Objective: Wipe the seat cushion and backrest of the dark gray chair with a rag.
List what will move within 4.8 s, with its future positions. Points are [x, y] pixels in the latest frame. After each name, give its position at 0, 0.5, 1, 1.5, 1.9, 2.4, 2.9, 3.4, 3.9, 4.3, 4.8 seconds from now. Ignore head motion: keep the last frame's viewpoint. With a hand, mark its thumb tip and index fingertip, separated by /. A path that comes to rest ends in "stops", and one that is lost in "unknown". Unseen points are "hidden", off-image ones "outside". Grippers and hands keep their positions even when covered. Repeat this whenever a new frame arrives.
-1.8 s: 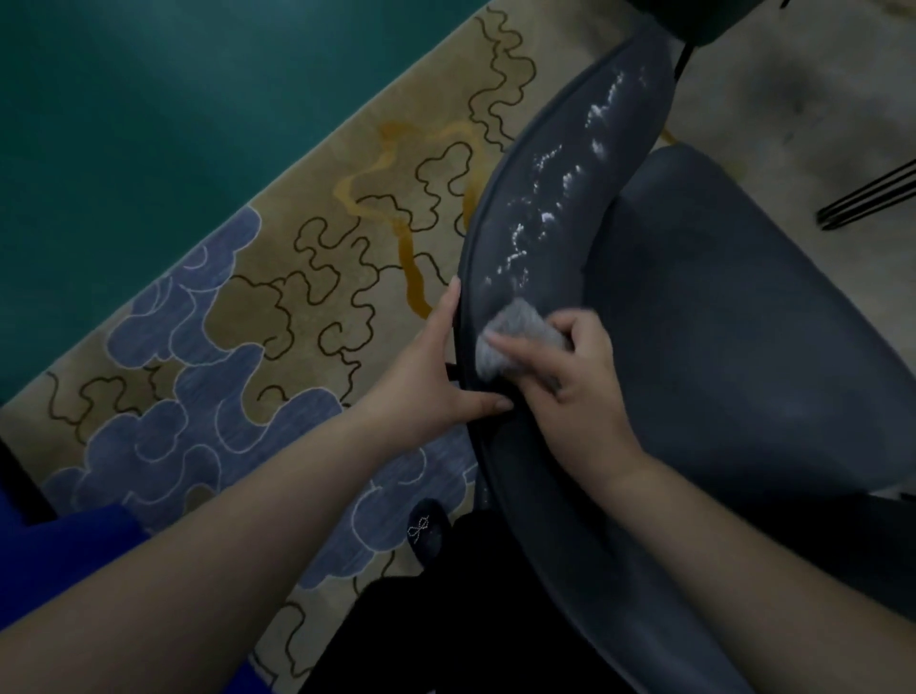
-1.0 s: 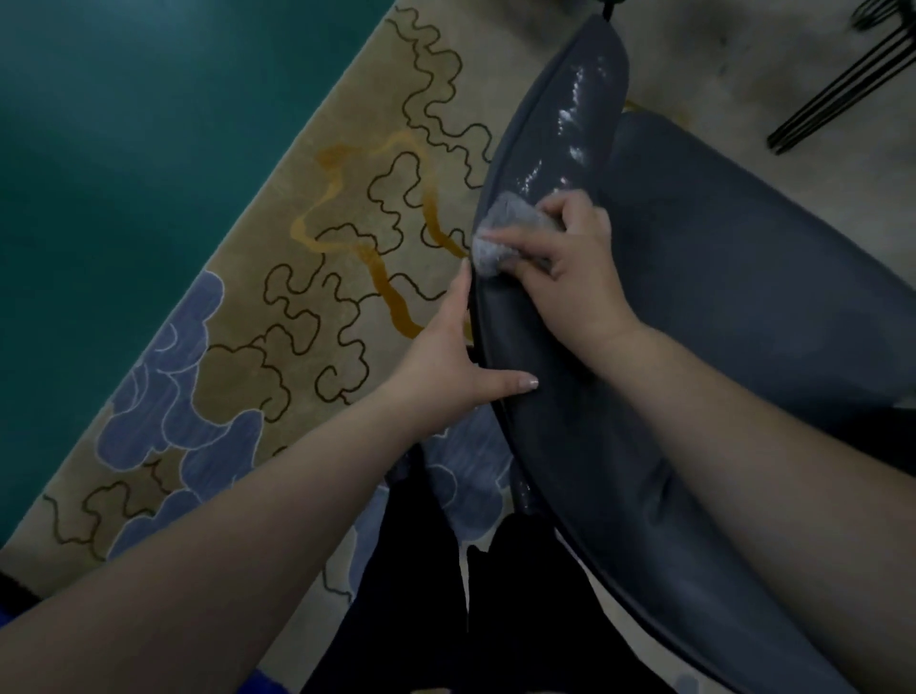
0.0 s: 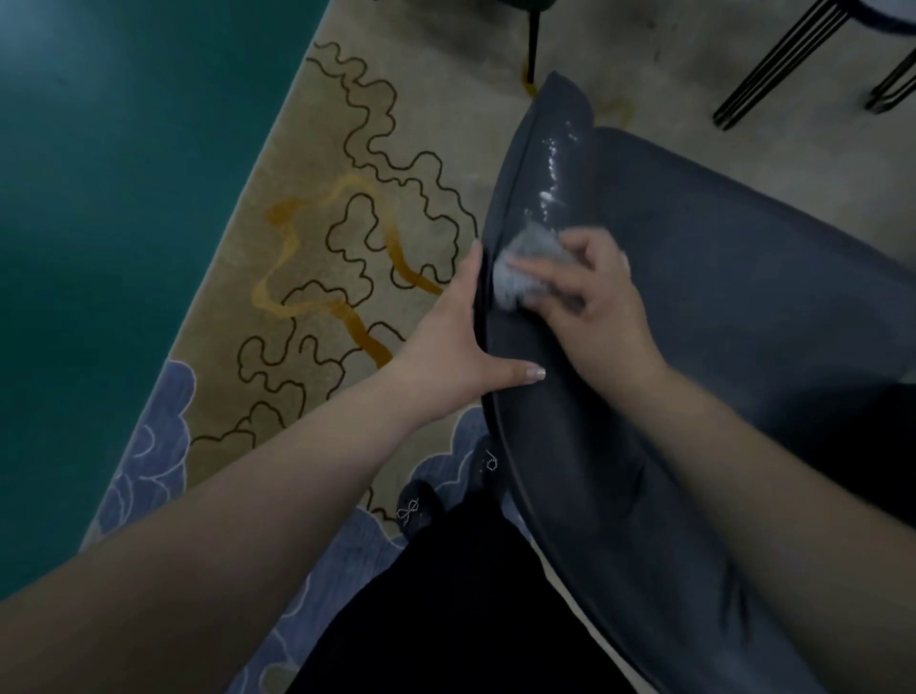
gray rag: [530, 266] [546, 233] [578, 141] [571, 129] [562, 206] [576, 164] [574, 165] [556, 228] [558, 291] [532, 227] [627, 364]
left hand: [541, 373]/[472, 245] [555, 303]/[487, 179] [555, 237]/[492, 170] [526, 218]/[494, 171] [501, 231]/[488, 184] [511, 225]/[493, 179] [509, 227]/[492, 179] [491, 233]/[487, 198] [498, 262]/[489, 210] [508, 384]/[481, 281] [471, 371]/[482, 283]
right hand: [523, 296]/[511, 249] [540, 261]/[527, 211] [573, 162]/[576, 117] [565, 144]/[567, 95] [553, 232]/[547, 185] [575, 181]/[569, 149] [567, 191]/[563, 150] [551, 253]/[537, 209] [552, 318]/[532, 279] [528, 253]/[510, 216] [613, 392]/[608, 342]

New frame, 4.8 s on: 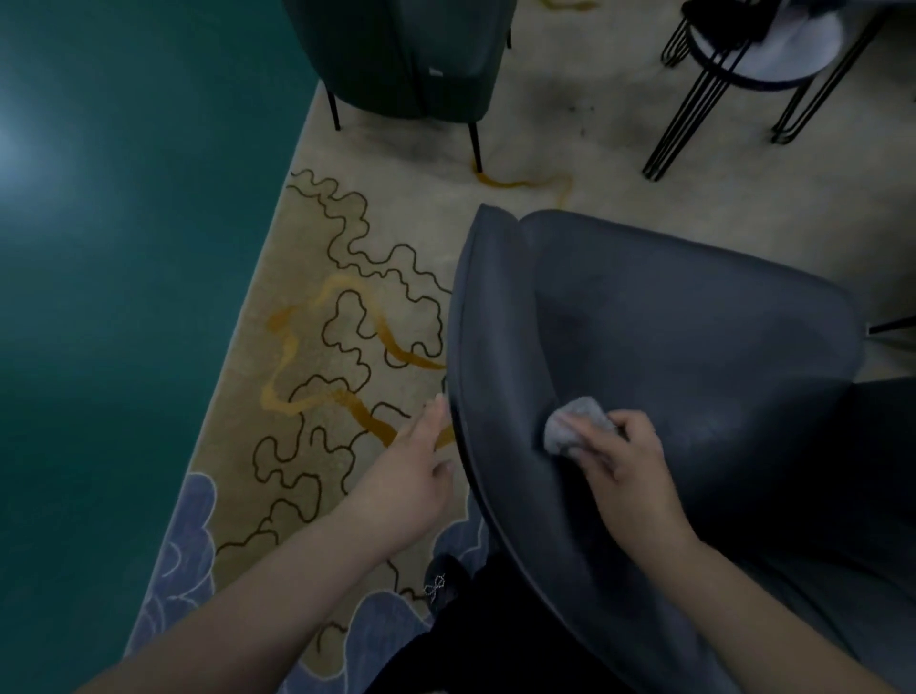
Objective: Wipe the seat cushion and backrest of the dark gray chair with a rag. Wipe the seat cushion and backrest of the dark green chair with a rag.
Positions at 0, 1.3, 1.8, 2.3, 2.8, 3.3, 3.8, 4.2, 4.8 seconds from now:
gray rag: [577, 428] [374, 79] outside outside outside outside outside outside outside
left hand: [453, 456]/[449, 383] [213, 108]/[221, 83] outside outside outside outside outside outside outside
right hand: [573, 451]/[556, 413] [365, 71]/[375, 71] outside outside outside outside outside outside outside

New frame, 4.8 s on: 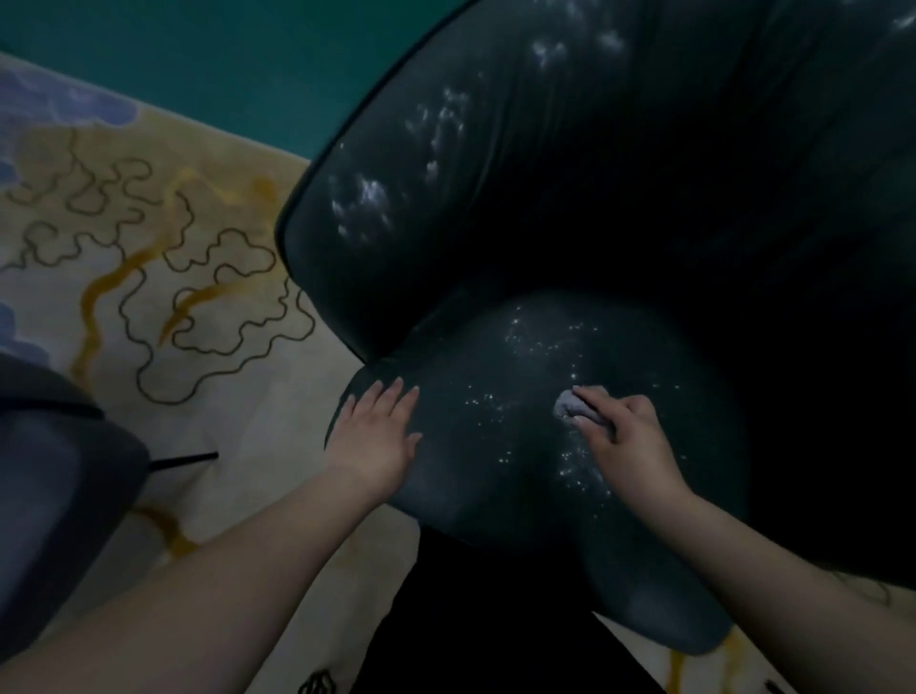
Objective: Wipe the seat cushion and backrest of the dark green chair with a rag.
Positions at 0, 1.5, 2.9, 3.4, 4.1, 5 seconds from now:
gray rag: [577, 408] [430, 349] [508, 391] [498, 314] [528, 361] [548, 379]
left hand: [421, 423]/[414, 376] [426, 418]/[410, 378] [451, 385]/[437, 347] [466, 359]/[453, 324] [494, 347]/[488, 311] [514, 360]/[511, 321]
right hand: [576, 415]/[574, 385] [440, 357]/[425, 349] [507, 404]/[499, 381] [503, 328]/[494, 303] [529, 384]/[525, 350] [536, 393]/[542, 380]

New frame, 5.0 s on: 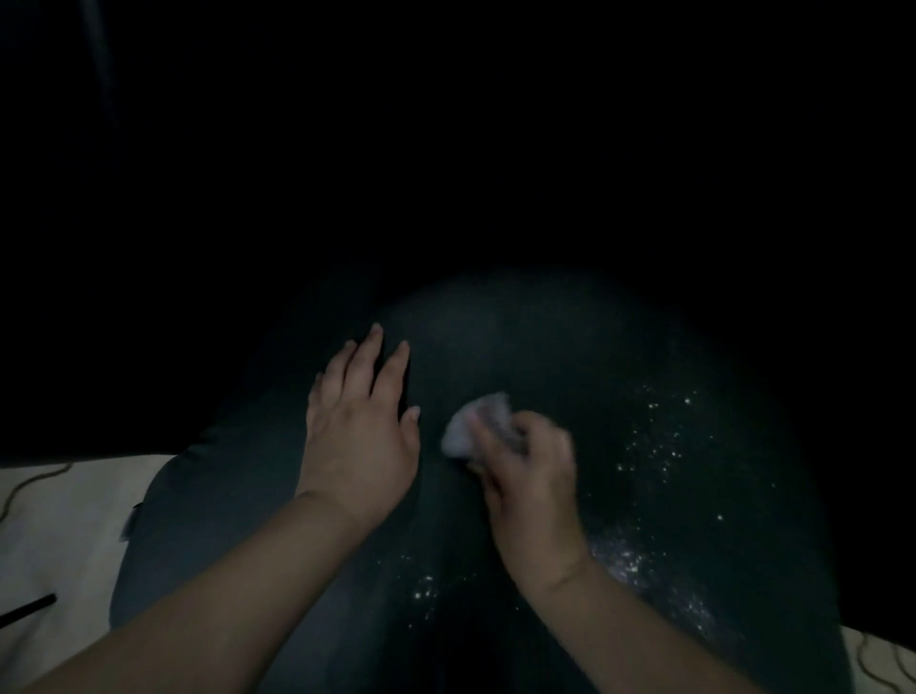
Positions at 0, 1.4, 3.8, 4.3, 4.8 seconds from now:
gray rag: [479, 428] [586, 398] [620, 497] [485, 491] [481, 549]
left hand: [413, 408]/[398, 341] [490, 414]/[489, 351] [376, 480]/[370, 416] [356, 527]/[350, 461] [333, 557]/[327, 488]
right hand: [464, 455]/[469, 431] [587, 426]/[576, 380] [605, 511]/[613, 469] [480, 523]/[475, 475] [491, 574]/[466, 539]

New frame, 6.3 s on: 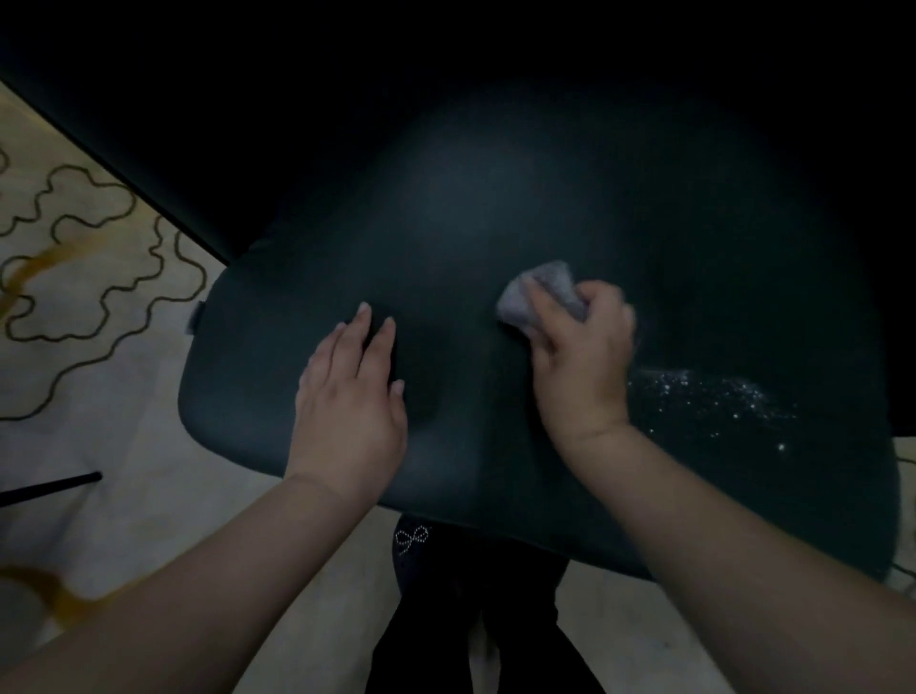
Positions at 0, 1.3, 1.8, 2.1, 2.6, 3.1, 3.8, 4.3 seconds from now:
gray rag: [540, 298] [710, 366] [760, 356] [789, 351] [792, 249] [743, 200] [528, 280] [453, 184]
left hand: [394, 380]/[382, 320] [579, 381]/[581, 327] [587, 380]/[594, 326] [586, 377]/[594, 323] [577, 373]/[591, 319] [492, 329]/[480, 272] [392, 354]/[354, 295] [343, 390]/[301, 335]
right hand: [532, 329]/[523, 280] [703, 393]/[703, 345] unknown

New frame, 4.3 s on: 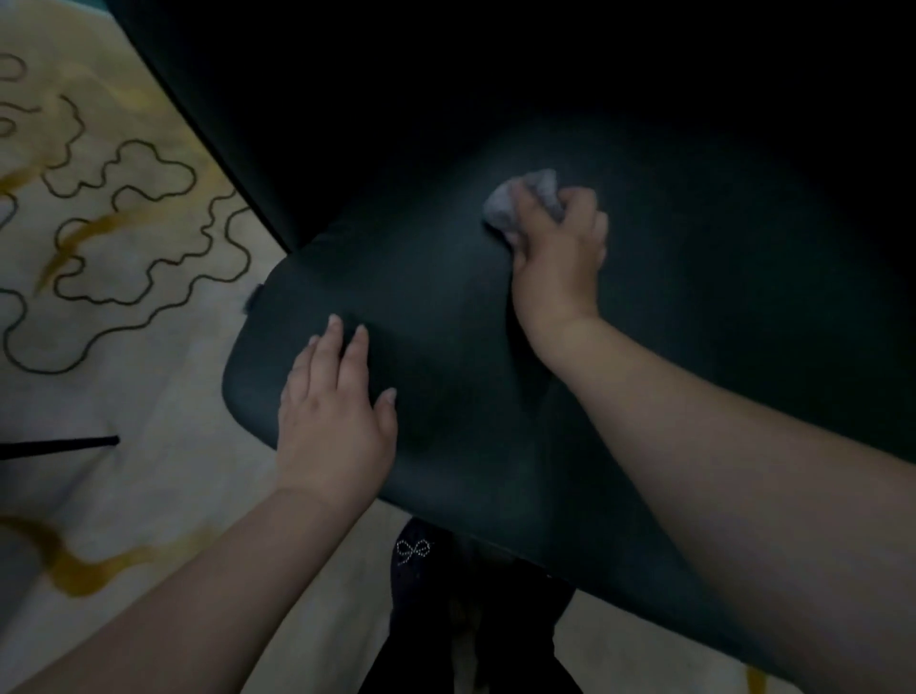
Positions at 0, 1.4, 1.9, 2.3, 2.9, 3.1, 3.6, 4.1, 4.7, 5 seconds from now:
gray rag: [522, 203] hidden hidden hidden outside outside outside outside outside outside

